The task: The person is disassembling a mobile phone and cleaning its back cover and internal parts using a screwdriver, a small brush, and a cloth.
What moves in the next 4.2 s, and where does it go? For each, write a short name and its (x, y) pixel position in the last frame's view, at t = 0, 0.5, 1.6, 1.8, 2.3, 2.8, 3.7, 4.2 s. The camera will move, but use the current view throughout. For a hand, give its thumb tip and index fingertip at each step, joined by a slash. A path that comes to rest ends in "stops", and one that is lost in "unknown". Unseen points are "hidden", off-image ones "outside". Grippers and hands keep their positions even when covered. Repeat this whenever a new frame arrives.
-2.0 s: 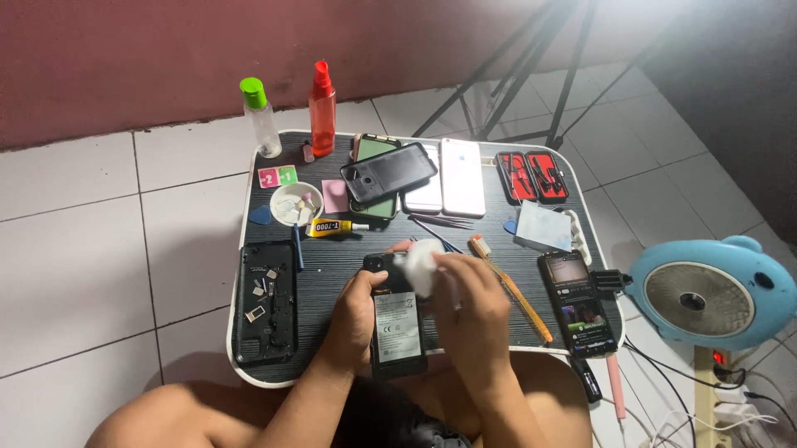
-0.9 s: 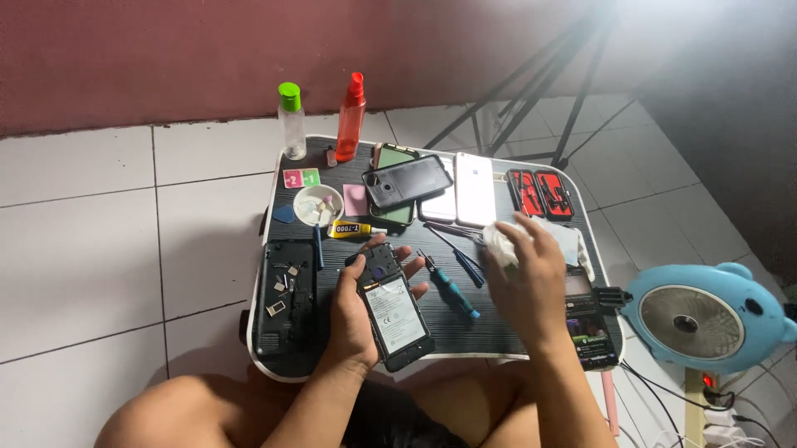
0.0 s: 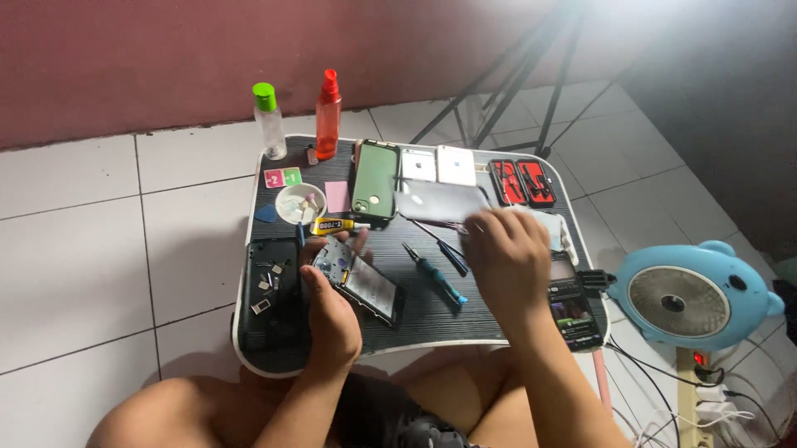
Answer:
crumpled white cloth: (545, 227) (545, 227) (545, 227) (545, 227) (494, 248) (387, 300) (405, 320) (428, 293)
opened phone with exposed battery: (361, 283) (409, 205) (420, 191) (419, 184) stops
black phone back cover: (440, 200) (484, 315) (411, 309) (417, 316) (412, 315) (426, 306) (417, 307) (412, 309)
left hand: (299, 268)/(322, 236) (361, 200)/(363, 176) (398, 189)/(386, 169) (415, 239)/(398, 212) (393, 339)/(389, 261) (379, 327)/(384, 245) (389, 340)/(378, 249) (395, 340)/(379, 249)
right hand: (467, 223)/(464, 219) (497, 358)/(504, 342) (426, 355)/(421, 335) (483, 303)/(487, 286) (506, 270)/(518, 258) (391, 326)/(385, 294) (416, 360)/(409, 337) (436, 307)/(431, 291)

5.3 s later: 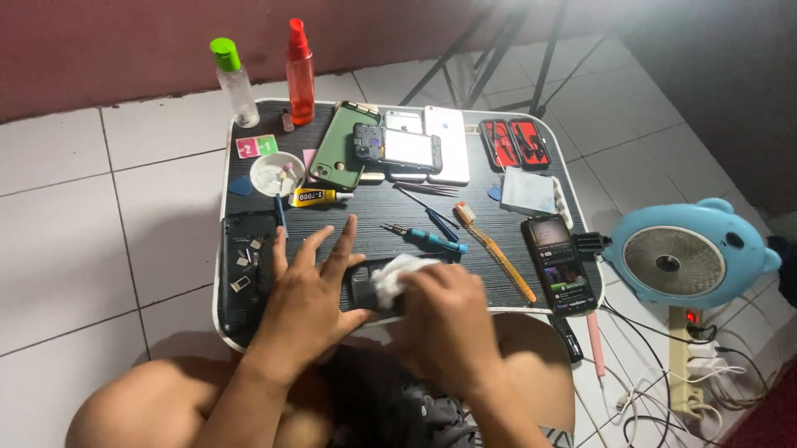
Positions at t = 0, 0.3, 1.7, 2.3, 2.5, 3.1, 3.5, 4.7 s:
crumpled white cloth: (398, 277) (511, 196) (486, 169) stops
black phone back cover: (384, 285) (403, 282) (419, 285) stops
orange toothbrush: (494, 251) (494, 251) (409, 307) (431, 279) (434, 277) (473, 295) (515, 295) (428, 310)
left hand: (368, 312)/(351, 215) (367, 318)/(360, 226) (381, 312)/(371, 220) (379, 307)/(376, 222) (377, 307)/(376, 233) (379, 305)/(366, 258) (379, 304)/(366, 258) (376, 312)/(365, 223)
right hand: (412, 298)/(403, 280) (505, 216)/(508, 195) (429, 348)/(416, 314) (449, 296)/(436, 272) (456, 291)/(440, 268) (491, 319)/(485, 291) (529, 326)/(531, 301) (447, 345)/(442, 320)

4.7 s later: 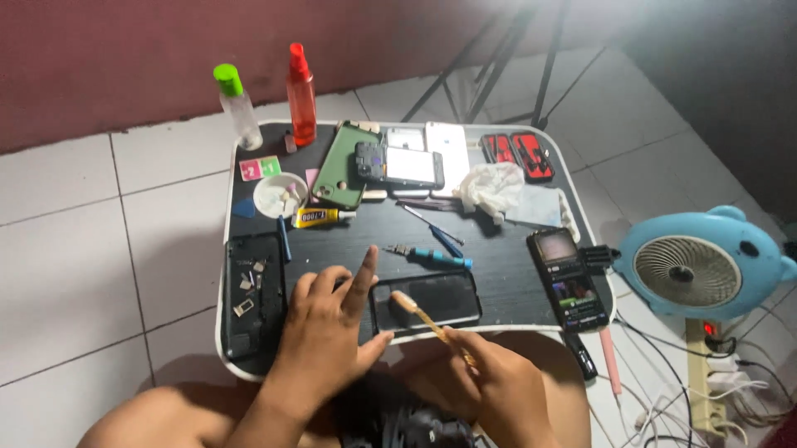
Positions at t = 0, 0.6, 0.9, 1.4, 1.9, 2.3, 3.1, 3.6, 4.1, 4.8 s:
black phone back cover: (426, 301) (428, 302) (423, 303) (427, 298) (437, 296) (429, 304) (308, 278) (323, 280) (339, 285) (334, 282)
orange toothbrush: (437, 330) (461, 337) (450, 345) (486, 318) (452, 324) (462, 319) (432, 297) (400, 309) (411, 308) (406, 314)
left hand: (384, 332)/(370, 244) (385, 333)/(375, 246) (382, 336)/(383, 261) (385, 328)/(387, 247) (392, 329)/(395, 250) (396, 339)/(390, 247) (262, 301)/(299, 230) (279, 314)/(320, 235) (283, 326)/(326, 245) (273, 312)/(324, 235)
right hand: (457, 366)/(452, 339) (485, 370)/(477, 344) (481, 390)/(461, 356) (505, 355)/(499, 321) (475, 358)/(463, 324) (461, 342)/(475, 311) (451, 323)/(449, 303) (426, 342)/(415, 311) (429, 340)/(424, 309) (426, 346)/(416, 315)

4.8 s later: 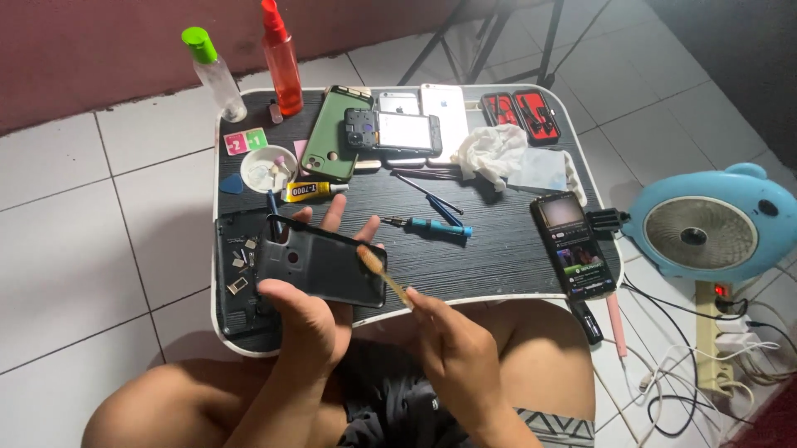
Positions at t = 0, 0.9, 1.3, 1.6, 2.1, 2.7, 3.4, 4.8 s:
black phone back cover: (323, 263) (356, 276) (357, 276) (354, 274) (343, 266) (329, 267) (333, 262) (346, 271)
orange toothbrush: (402, 294) (411, 256) (404, 258) (448, 251) (484, 243) (411, 307) (400, 326) (396, 274)
left hand: (258, 296)/(312, 215) (300, 286)/(357, 226) (306, 293)/(353, 228) (298, 289)/(351, 227) (280, 283)/(335, 224) (244, 276)/(322, 221) (226, 259)/(334, 206) (264, 244)/(346, 215)
right hand: (423, 325)/(413, 294) (404, 286)/(397, 275) (400, 289)/(392, 278) (415, 289)/(430, 287) (472, 268)/(462, 285) (445, 340)/(419, 299) (425, 354)/(406, 324) (422, 299)/(407, 270)

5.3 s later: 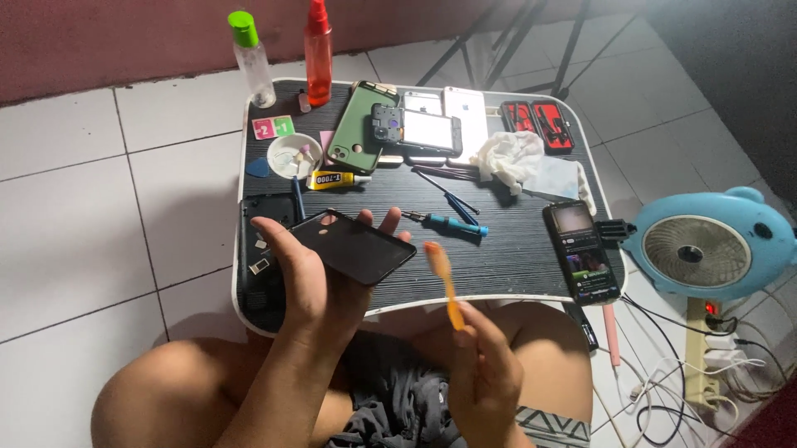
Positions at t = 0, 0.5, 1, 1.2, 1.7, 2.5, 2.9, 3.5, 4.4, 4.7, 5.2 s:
black phone back cover: (352, 246) (363, 250) (358, 251) (358, 251) (332, 257) (379, 240) (390, 231) (384, 231) (351, 277) (370, 272) (390, 268)
orange toothbrush: (451, 301) (445, 309) (442, 298) (421, 320) (438, 313) (670, 149) (714, 140) (666, 178) (625, 197) (654, 156) (682, 175)
thin metal pry tool: (447, 192) (447, 192) (447, 192) (447, 192) (447, 192) (447, 192) (447, 192) (447, 192) (447, 192) (447, 192) (419, 187)
left hand: (250, 224)/(333, 210) (266, 225)/(337, 222) (262, 225)/(369, 229) (257, 230)/(332, 223) (227, 260)/(287, 178) (268, 210)/(360, 208) (284, 199)/(376, 198) (284, 193)/(364, 200) (353, 262)/(358, 281) (372, 276)/(292, 264) (405, 324)/(366, 259)
right hand: (459, 338)/(461, 310) (453, 343)/(454, 315) (447, 340)/(442, 305) (424, 354)/(424, 329) (453, 359)/(446, 335) (502, 290)/(466, 292) (513, 289)/(473, 287) (486, 307)/(451, 302) (519, 255)/(521, 244) (499, 232)/(500, 216) (431, 186)/(431, 185)

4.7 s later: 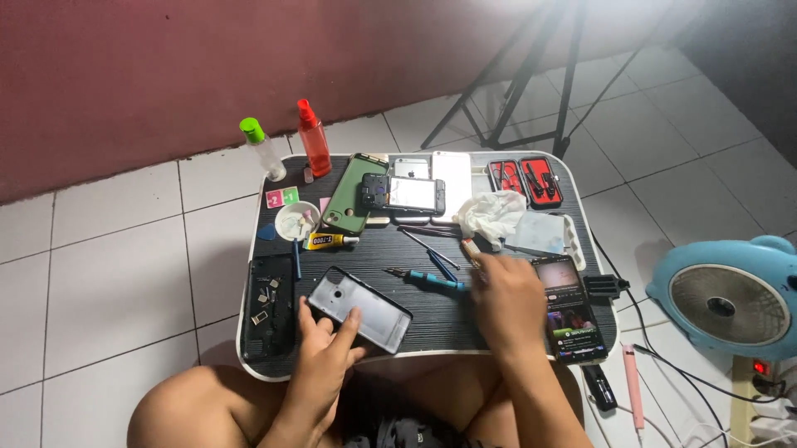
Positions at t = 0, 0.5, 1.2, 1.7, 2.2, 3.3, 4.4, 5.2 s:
black phone back cover: (360, 310) (371, 309) (378, 307) (381, 300) (384, 299) (386, 300) (388, 294) (385, 302)
orange toothbrush: (479, 264) (497, 285) stops
thin metal pry tool: (431, 249) (403, 235) (517, 313) (470, 304) (454, 307) (452, 302) (454, 304) (451, 267)
left hand: (354, 317)/(302, 302) (380, 357)/(352, 301) (377, 324)/(403, 280) (388, 300)/(392, 287) (391, 299)/(395, 291) (388, 301)/(397, 291) (384, 301)/(398, 288) (384, 296)/(388, 285)
right hand: (476, 273)/(477, 258) (416, 232)/(417, 230) (489, 298)/(470, 270) (432, 304)/(441, 295) (415, 311)/(426, 303) (406, 311)/(415, 300) (404, 305)/(415, 301) (419, 279)/(426, 271)

